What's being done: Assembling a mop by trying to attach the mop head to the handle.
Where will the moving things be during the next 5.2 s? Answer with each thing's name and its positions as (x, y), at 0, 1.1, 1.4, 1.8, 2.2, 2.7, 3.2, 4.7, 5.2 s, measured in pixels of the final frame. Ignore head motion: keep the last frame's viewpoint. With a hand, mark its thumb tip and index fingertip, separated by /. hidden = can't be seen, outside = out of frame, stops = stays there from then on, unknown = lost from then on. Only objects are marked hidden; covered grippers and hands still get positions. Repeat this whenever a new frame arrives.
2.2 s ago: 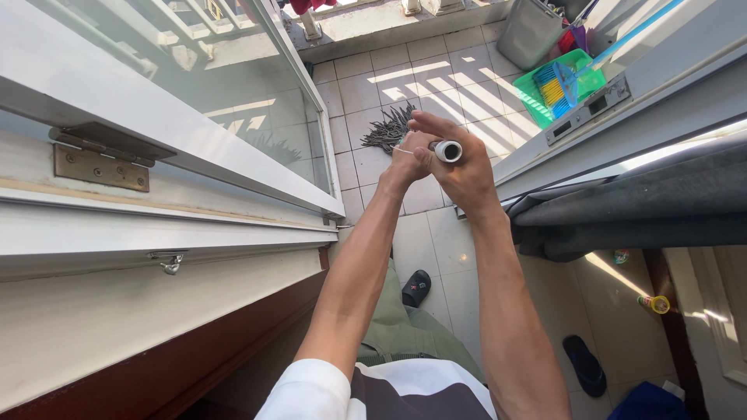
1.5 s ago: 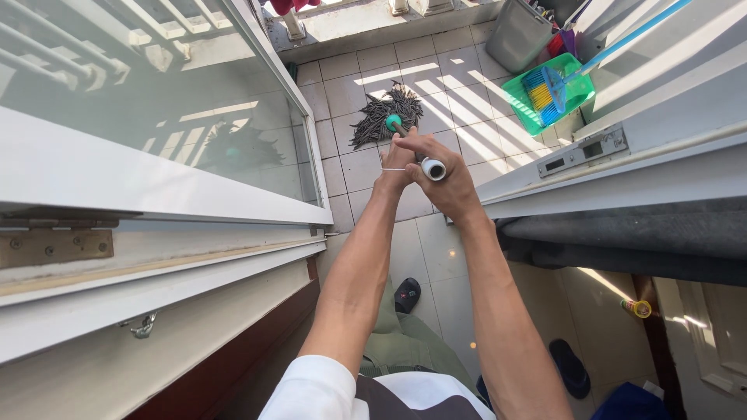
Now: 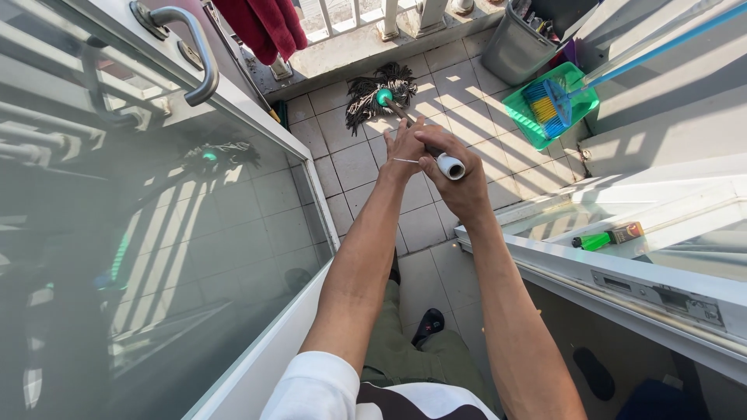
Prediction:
string mop with grey head, green cap and long handle: (385, 99) (392, 55) (384, 92) (382, 135) (379, 199) (376, 253) (377, 252) (326, 132) (316, 124)
left hand: (438, 156)/(443, 129) (447, 122)/(443, 104) (432, 141)/(436, 121) (450, 153)/(447, 129) (461, 187)/(457, 161) (444, 232)/(432, 226) (439, 229)/(430, 212) (393, 156)/(393, 135) (391, 144)/(378, 125)
right hand: (417, 162)/(418, 136) (415, 127)/(419, 99) (409, 155)/(411, 125) (421, 196)/(423, 161) (451, 244)/(453, 191) (442, 315)/(430, 276) (432, 311)/(417, 297) (386, 182)/(376, 167) (369, 176)/(356, 167)

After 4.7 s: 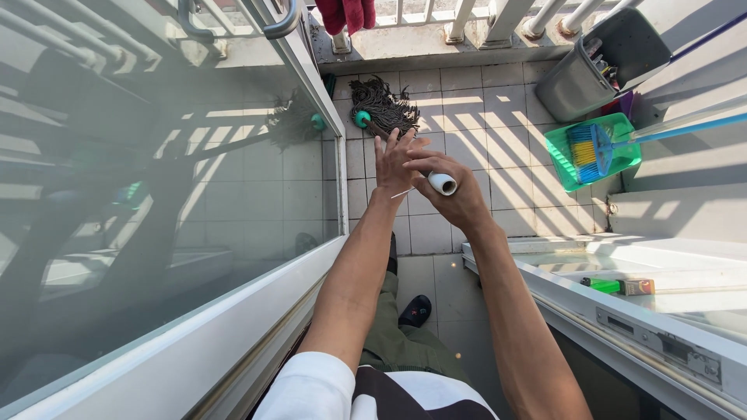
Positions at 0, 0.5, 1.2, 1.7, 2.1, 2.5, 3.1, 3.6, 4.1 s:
string mop with grey head, green cap and long handle: (364, 119) (358, 109) (353, 86) (357, 96) (381, 126) (428, 129) (547, 136) (549, 152) (464, 138)
left hand: (421, 160)/(427, 140) (423, 148)/(415, 126) (410, 143)/(410, 123) (408, 157)/(403, 138) (443, 157)/(422, 128) (485, 164)/(462, 126) (554, 165)/(542, 153) (555, 201)/(567, 174) (506, 191)/(530, 168)
right hand: (411, 184)/(405, 167) (396, 173)/(386, 161) (386, 158)/(383, 142) (387, 179)/(387, 159) (433, 167)/(437, 136) (484, 162)/(492, 130) (562, 184)/(570, 155) (572, 197)/(592, 173) (559, 208)/(577, 183)

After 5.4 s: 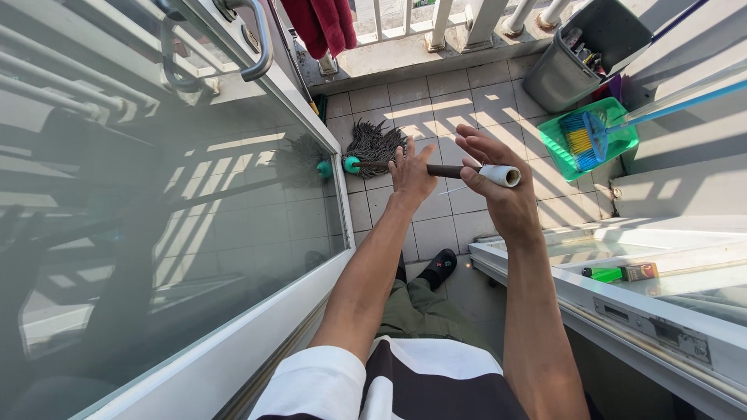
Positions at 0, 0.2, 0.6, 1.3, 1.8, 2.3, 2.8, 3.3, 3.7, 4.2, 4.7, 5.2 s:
string mop with grey head, green cap and long handle: (354, 165) (369, 164) (441, 167) (535, 179) (506, 194) (414, 208) (331, 237) (321, 251) (330, 256) (401, 265) (483, 257) (516, 259)
left hand: (433, 175)/(433, 144) (455, 171)/(455, 136) (514, 179)/(525, 141) (582, 214)/(586, 177) (563, 208)/(576, 165) (496, 207)/(506, 161) (428, 228)/(433, 187) (407, 243)/(410, 210) (412, 240)/(411, 209) (471, 235)/(483, 218) (554, 254)/(549, 222) (579, 262)/(572, 243)
right hand: (463, 175)/(468, 140) (486, 167)/(497, 126) (553, 170)/(577, 129) (584, 200)/(598, 173) (586, 192)/(620, 167) (519, 209)/(550, 187) (440, 246)/(460, 227) (395, 277)/(407, 250) (406, 280)/(421, 235) (476, 275)/(501, 224) (539, 285)/(562, 247) (576, 291)/(594, 267)

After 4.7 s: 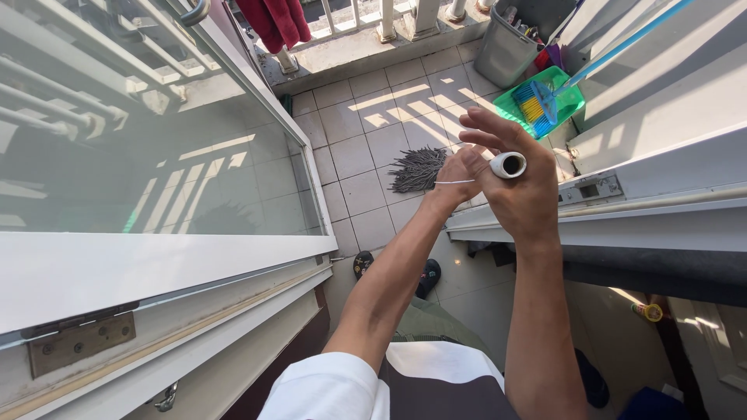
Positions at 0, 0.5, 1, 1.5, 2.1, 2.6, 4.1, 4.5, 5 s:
string mop with grey head, green cap and long handle: (430, 171) (460, 171) (408, 202) (342, 231) (297, 260) (290, 262) (296, 155) (298, 112) (280, 60)
left hand: (500, 172)/(493, 147) (525, 178)/(518, 165) (465, 195)/(473, 175) (412, 212)/(423, 201) (382, 238)/(389, 230) (370, 250)/(381, 240) (358, 207)/(353, 196) (353, 169)/(354, 155) (332, 140)/(328, 117)
right hand: (460, 154)/(471, 112) (492, 154)/(503, 129) (451, 168)/(459, 143) (384, 203)/(396, 175) (365, 243)/(374, 214) (347, 270)/(353, 244) (323, 246)/(319, 232) (326, 184)/(325, 170) (302, 154)/(299, 137)

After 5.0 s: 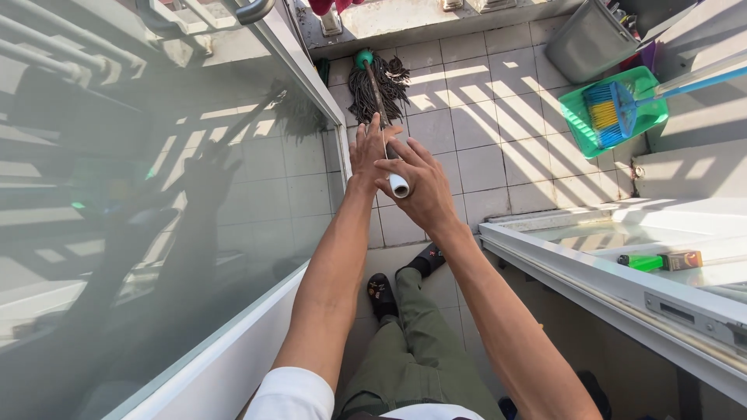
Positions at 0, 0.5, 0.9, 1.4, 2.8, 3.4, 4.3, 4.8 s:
string mop with grey head, green cap and long handle: (365, 62) (368, 69) (376, 80) (396, 147) (444, 211) (466, 117) (481, 64) (481, 74)
left hand: (400, 157)/(399, 130) (408, 134)/(407, 116) (442, 144)/(427, 118) (464, 160)/(473, 142) (488, 237)/(493, 205) (496, 179)/(512, 141) (533, 112)/(533, 103) (547, 135)/(541, 129)
right hand: (377, 185)/(378, 164) (390, 166)/(389, 146) (414, 181)/(414, 156) (440, 215)/(437, 183) (468, 271)/(476, 251) (491, 185)/(500, 166) (538, 102)/(549, 86) (573, 123)/(565, 111)

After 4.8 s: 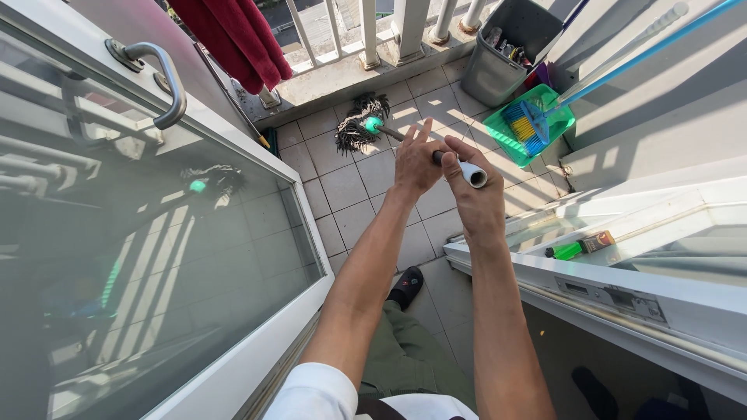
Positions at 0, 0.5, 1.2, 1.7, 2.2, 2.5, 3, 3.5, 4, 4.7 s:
string mop with grey head, green cap and long handle: (375, 125) (330, 182) (295, 277) (305, 270) (308, 274) (336, 267) (420, 215) (485, 199) (479, 214) (382, 229)
left hand: (454, 158)/(449, 153) (452, 187)/(437, 190) (433, 234)/(419, 241) (431, 234)/(412, 206) (400, 220)/(393, 207) (430, 211)/(428, 190) (498, 190)/(496, 185) (537, 199)/(534, 193) (537, 207)/(543, 193) (469, 205)/(474, 197)
right hand: (446, 157)/(445, 143) (453, 175)/(457, 168) (427, 216)/(442, 188) (427, 239)/(428, 207) (394, 234)/(393, 204) (423, 212)/(426, 187) (488, 199)/(493, 178) (534, 198)/(545, 175) (572, 193)/(591, 179) (503, 202)/(515, 191)

